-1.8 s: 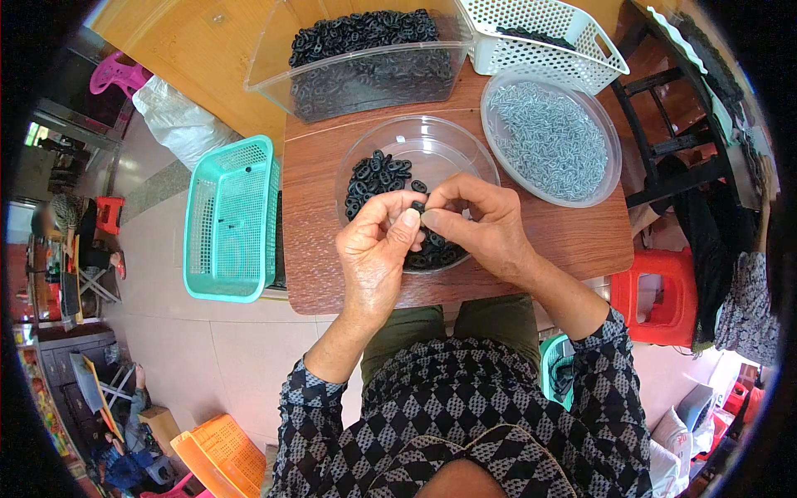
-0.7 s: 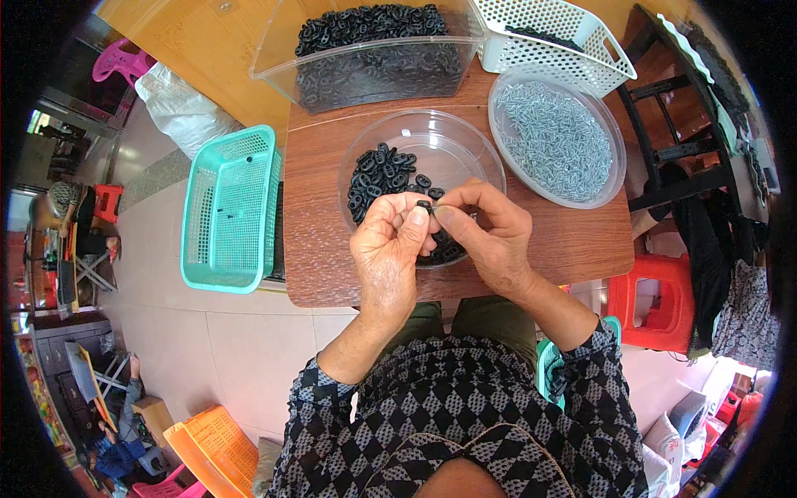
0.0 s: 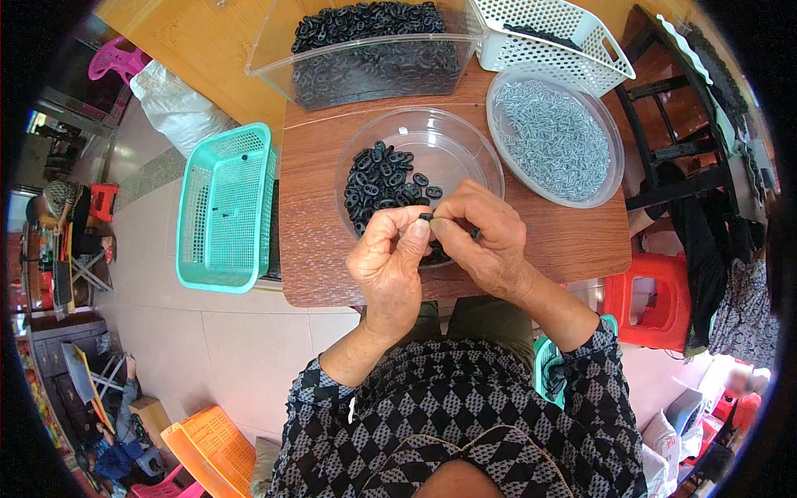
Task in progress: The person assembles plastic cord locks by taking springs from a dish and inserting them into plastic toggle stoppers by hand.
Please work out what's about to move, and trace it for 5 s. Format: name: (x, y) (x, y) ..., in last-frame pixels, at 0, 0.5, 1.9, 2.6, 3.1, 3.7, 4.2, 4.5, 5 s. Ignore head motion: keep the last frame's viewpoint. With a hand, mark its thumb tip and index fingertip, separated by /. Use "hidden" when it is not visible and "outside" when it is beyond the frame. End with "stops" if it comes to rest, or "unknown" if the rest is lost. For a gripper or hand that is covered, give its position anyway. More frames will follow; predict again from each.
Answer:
black plastic cord lock plunger: (425, 218) (425, 211) (392, 168) (377, 192) (402, 190) (421, 204) stops
small metal spring: (431, 219) hidden (404, 168) (387, 190) (411, 188) hidden hidden hidden hidden
left hand: (423, 224)/(424, 218) (422, 217)/(426, 204) (387, 172)/(392, 167) (373, 192)/(377, 188) (396, 192)/(400, 186) (416, 206)/(414, 194) (414, 209)/(416, 197) stops
right hand: (440, 225)/(444, 224) (439, 222)/(444, 220) (437, 175)/(441, 172) (439, 196)/(435, 187) (440, 187)/(432, 184) (451, 188)/(438, 179) unknown

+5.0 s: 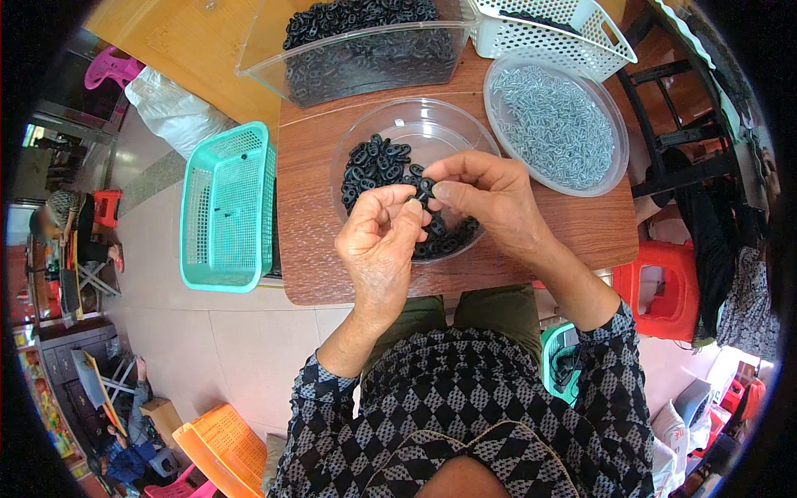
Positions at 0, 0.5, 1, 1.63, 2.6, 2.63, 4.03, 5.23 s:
black plastic cord lock plunger: (417, 202) (420, 203) (425, 206) (434, 213) (441, 219) (441, 219) hidden hidden
black oval cord lock shell: (427, 188) (423, 193) (426, 197) (435, 205) (442, 207) (443, 207) (441, 222) (455, 245)
left hand: (414, 203)/(413, 194) (418, 209)/(408, 184) (422, 210)/(415, 185) (431, 216)/(425, 190) (431, 218)/(427, 194) (431, 219)/(426, 194) (435, 240)/(424, 208) (448, 251)/(441, 230)
right hand: (440, 192)/(430, 182) (437, 202)/(428, 190) (441, 204)/(434, 193) (449, 207)/(441, 202) (448, 235)/(444, 198) (447, 234)/(443, 197) (442, 245)/(452, 211) (456, 261)/(465, 239)

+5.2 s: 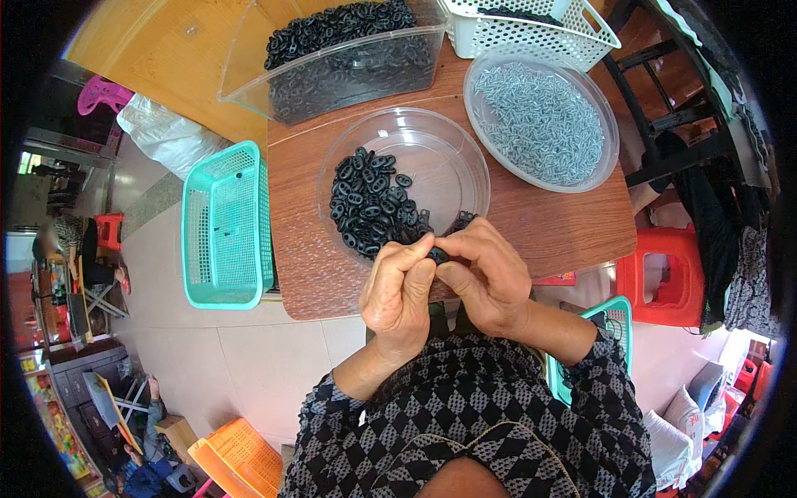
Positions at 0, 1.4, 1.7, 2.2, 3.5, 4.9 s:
left hand: (430, 262)/(422, 241) (416, 174)/(409, 136) (420, 165)/(408, 125) (430, 205)/(426, 192) (429, 200)/(429, 190) (425, 184)/(422, 169)
right hand: (440, 270)/(446, 248) (458, 159)/(450, 148) (430, 178)/(426, 167) (465, 172)/(467, 167) (489, 174)/(485, 169) (449, 180)/(448, 176)

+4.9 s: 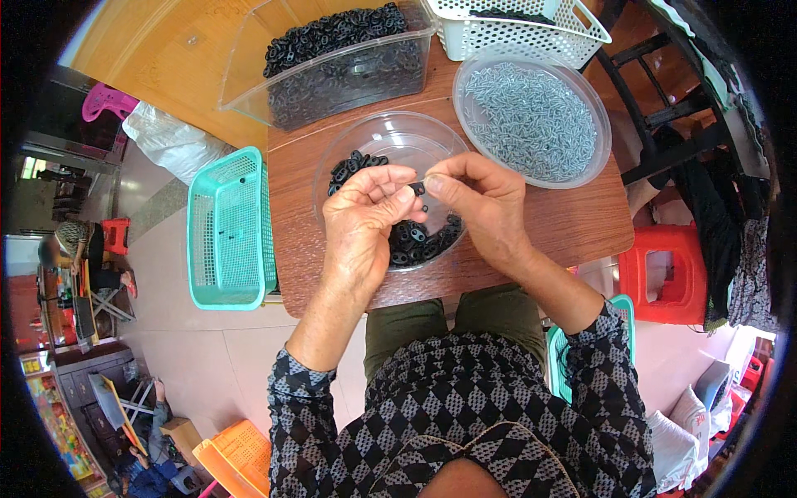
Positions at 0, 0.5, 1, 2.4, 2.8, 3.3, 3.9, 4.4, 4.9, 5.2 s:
black plastic cord lock plunger: (416, 188) (407, 194) (409, 199) (402, 212) (399, 213) (400, 210) (371, 170) (347, 205) (377, 207) (377, 204)
small metal spring: (423, 182) (419, 185) (415, 189) (408, 206) hidden hidden hidden (355, 202) (383, 202) (384, 199)
left hand: (409, 190)/(407, 176) (414, 204)/(406, 185) (402, 201)/(402, 188) (400, 215)/(401, 201) (402, 220)/(399, 206) (400, 214)/(398, 202) (374, 175)/(373, 163) (347, 208)/(345, 197) (371, 211)/(372, 201) (372, 207)/(373, 197)
right hand: (431, 186)/(431, 182) (425, 190)/(424, 189) (429, 194)/(425, 189) (421, 212)/(416, 209) (414, 216)/(413, 216) (417, 218)/(418, 211) (390, 177)/(401, 177) (421, 238)/(422, 229) (410, 226)/(411, 209) (411, 221)/(409, 206)

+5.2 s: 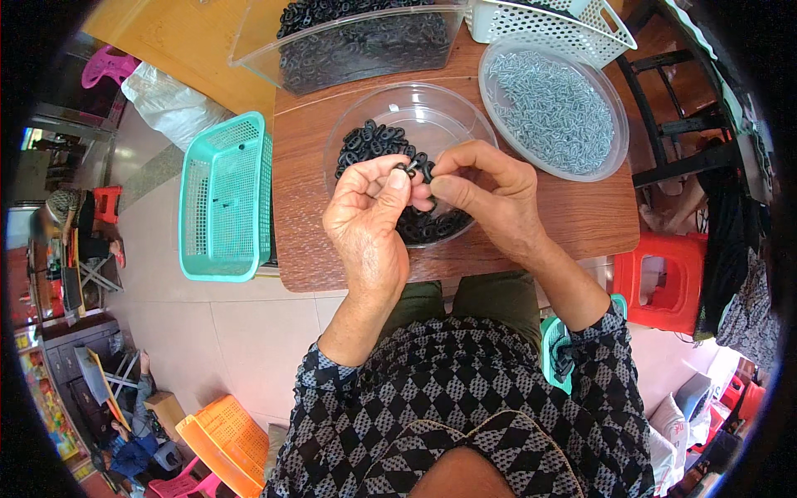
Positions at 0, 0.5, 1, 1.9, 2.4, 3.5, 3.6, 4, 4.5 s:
black plastic cord lock plunger: (403, 169) (410, 177) (422, 187) (420, 180) (425, 190) (428, 201) (429, 199) (426, 200) (432, 195)
small metal spring: (412, 164) (417, 171) (425, 178) (423, 171) (428, 181) (433, 192) (434, 192) hidden hidden
black oval cord lock shell: (428, 173) (431, 171) (432, 165) (439, 181) (445, 179) (437, 179) (437, 181) (431, 184) (433, 187)
left hand: (398, 172)/(400, 161) (404, 179)/(406, 164) (413, 187)/(413, 175) (416, 185)/(410, 173) (417, 194)/(412, 181) (422, 200)/(407, 179) (421, 199)/(407, 179) (418, 200)/(404, 179) (427, 198)/(412, 177)
right hand: (438, 192)/(437, 175) (442, 182)/(438, 158) (448, 168)/(433, 156) (446, 182)/(441, 163) (454, 179)/(445, 163) (445, 170)/(434, 167) (445, 172)/(433, 170) (440, 176)/(429, 173) (441, 182)/(432, 182)

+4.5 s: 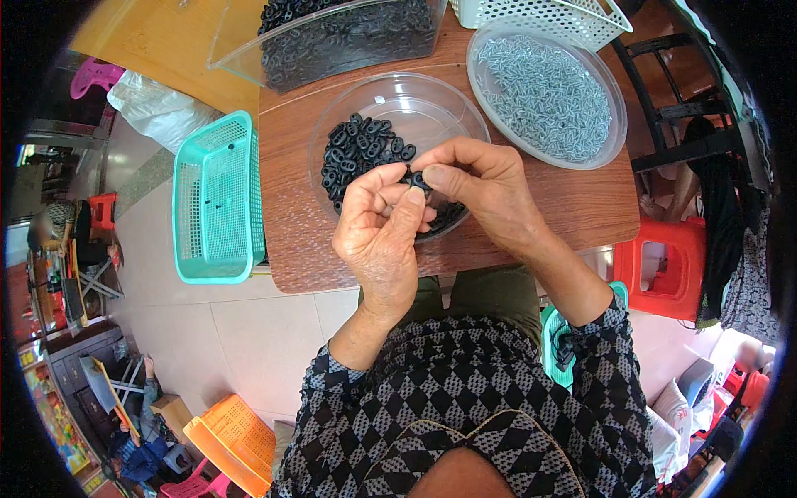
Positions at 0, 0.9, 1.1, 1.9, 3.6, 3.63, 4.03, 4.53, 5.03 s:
black plastic cord lock plunger: hidden hidden hidden hidden (476, 167) (476, 167) (467, 161) (454, 154) (439, 147)
left hand: (414, 192)/(399, 171) (410, 190)/(396, 162) (419, 190)/(410, 159) (415, 193)/(411, 164) (367, 154)/(363, 136) (368, 156)/(365, 139) (464, 174)/(461, 157) (440, 153)/(441, 134) (420, 144)/(420, 137)
right hand: (429, 175)/(420, 175) (429, 209)/(429, 173) (434, 206)/(434, 170) (434, 202)/(438, 169) outside outside (519, 31)/(517, 32) (521, 104)/(517, 97) (450, 162)/(460, 166)

